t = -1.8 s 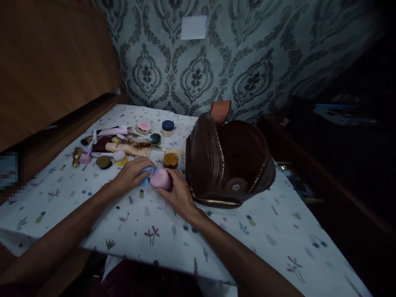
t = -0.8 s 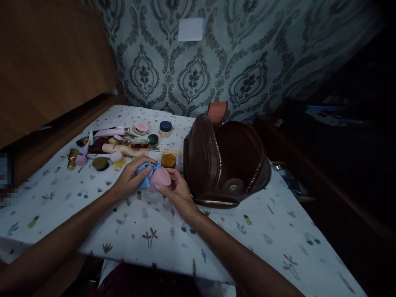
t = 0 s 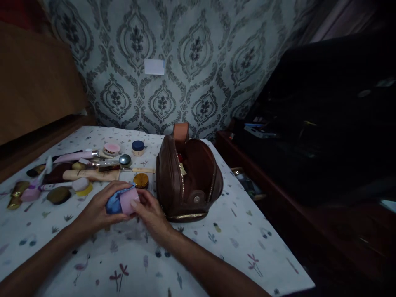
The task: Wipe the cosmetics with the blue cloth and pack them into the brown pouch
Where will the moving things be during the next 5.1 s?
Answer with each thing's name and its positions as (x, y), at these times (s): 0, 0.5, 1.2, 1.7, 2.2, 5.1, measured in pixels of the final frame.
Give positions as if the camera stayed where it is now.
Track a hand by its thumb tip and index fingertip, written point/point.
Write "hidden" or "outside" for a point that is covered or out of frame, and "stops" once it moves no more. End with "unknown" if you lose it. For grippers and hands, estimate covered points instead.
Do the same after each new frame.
blue cloth: (115, 202) (116, 199) (117, 199) hidden hidden (158, 188)
pink jar: (129, 201) (133, 197) (133, 197) (142, 191) (173, 179) hidden
right hand: (132, 204)/(131, 192) (125, 211)/(138, 186) (133, 212)/(137, 185) (143, 207)/(142, 182) (167, 192)/(190, 159) unknown

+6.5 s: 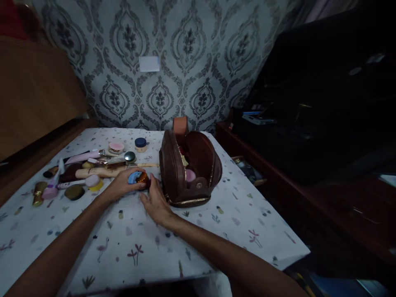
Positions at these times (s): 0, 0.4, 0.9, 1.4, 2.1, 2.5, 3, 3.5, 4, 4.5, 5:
blue cloth: (134, 177) (132, 179) (133, 180) (128, 190) (134, 186) (132, 191) (133, 178) (133, 175) (179, 194) (191, 204) hidden
red jar with gold lid: (144, 179) (143, 185) (141, 188) (140, 185) (145, 186) (145, 185) (146, 185) (146, 184) (197, 144) (201, 155) (196, 168)
left hand: (146, 183)/(146, 173) (140, 172)/(142, 173) (143, 172)/(139, 180) (142, 170)/(143, 179) (144, 167)/(143, 176) (144, 168)/(146, 177) (141, 173)/(143, 176) (139, 163)/(142, 170) (186, 187)/(190, 176) (185, 198)/(190, 185) (184, 199)/(190, 203)
right hand: (141, 195)/(147, 174) (137, 193)/(141, 179) (138, 195)/(140, 181) (132, 195)/(140, 176) (137, 194)/(145, 175) (137, 193)/(146, 174) (135, 194)/(144, 177) (136, 195)/(145, 172) (189, 151)/(200, 135) (194, 166)/(196, 151) (194, 182)/(194, 172)

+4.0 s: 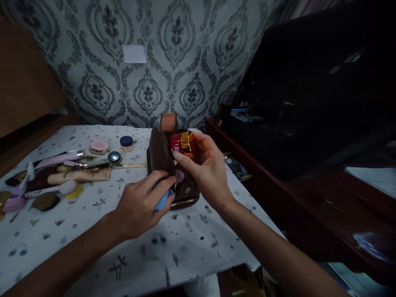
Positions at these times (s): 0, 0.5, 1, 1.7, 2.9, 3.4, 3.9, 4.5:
blue cloth: (163, 200) (178, 208) hidden hidden hidden hidden hidden hidden
red jar with gold lid: (183, 144) (188, 155) (183, 169) (181, 181) (182, 187) stops
left hand: (170, 193)/(175, 180) (172, 202)/(178, 187) (171, 203)/(177, 206) (171, 203)/(178, 206) (172, 202)/(178, 203) stops
right hand: (172, 153)/(186, 134) (181, 167)/(183, 151) (182, 183)/(182, 172) (184, 193)/(181, 187) (170, 156)/(171, 153) (163, 150)/(168, 151) (161, 146)/(167, 147) (161, 147)/(167, 148)

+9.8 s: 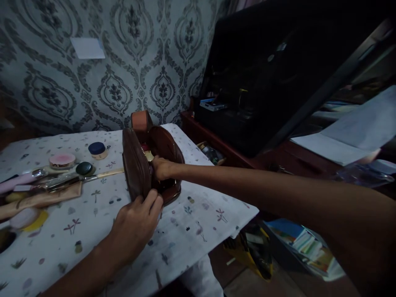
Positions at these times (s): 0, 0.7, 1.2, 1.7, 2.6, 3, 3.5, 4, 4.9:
blue cloth: hidden hidden hidden hidden (117, 204) (90, 179) (66, 178) (85, 172) (30, 168)
left hand: (152, 205)/(156, 201) (151, 206)/(157, 202) (154, 208)/(157, 203) (148, 206)/(155, 200) (132, 192)/(138, 197) (97, 163)/(102, 167) (61, 162)/(68, 162) (86, 171)/(90, 171) (14, 155)/(21, 154)

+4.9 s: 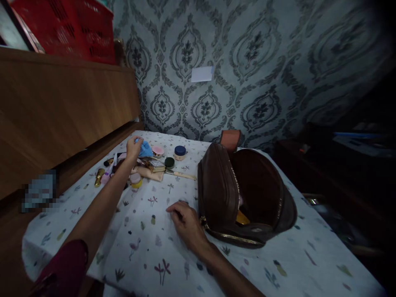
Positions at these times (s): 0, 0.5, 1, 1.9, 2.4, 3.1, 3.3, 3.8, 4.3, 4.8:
blue cloth: (144, 149) (153, 157) (156, 155) (158, 186) (167, 195) (160, 198) stops
round pink compact: (158, 151) (161, 152) (162, 153) (172, 197) (176, 201) (171, 200) (173, 202) (174, 199) stops
left hand: (142, 139)/(144, 140) (160, 149)/(156, 148) (161, 151)/(159, 146) (166, 172)/(166, 176) (178, 190)/(177, 195) (168, 179)/(165, 190) (171, 187)/(167, 195) (170, 180)/(172, 187) (170, 180)/(168, 187) (169, 179)/(172, 182)
right hand: (175, 214)/(166, 214) (176, 214)/(167, 214) (175, 215)/(167, 214) (173, 207)/(172, 204) (173, 207)/(172, 201) (170, 209)/(171, 199) (170, 210)/(170, 197) (172, 205)/(171, 200) (172, 205)/(175, 202) (174, 201)/(178, 202)

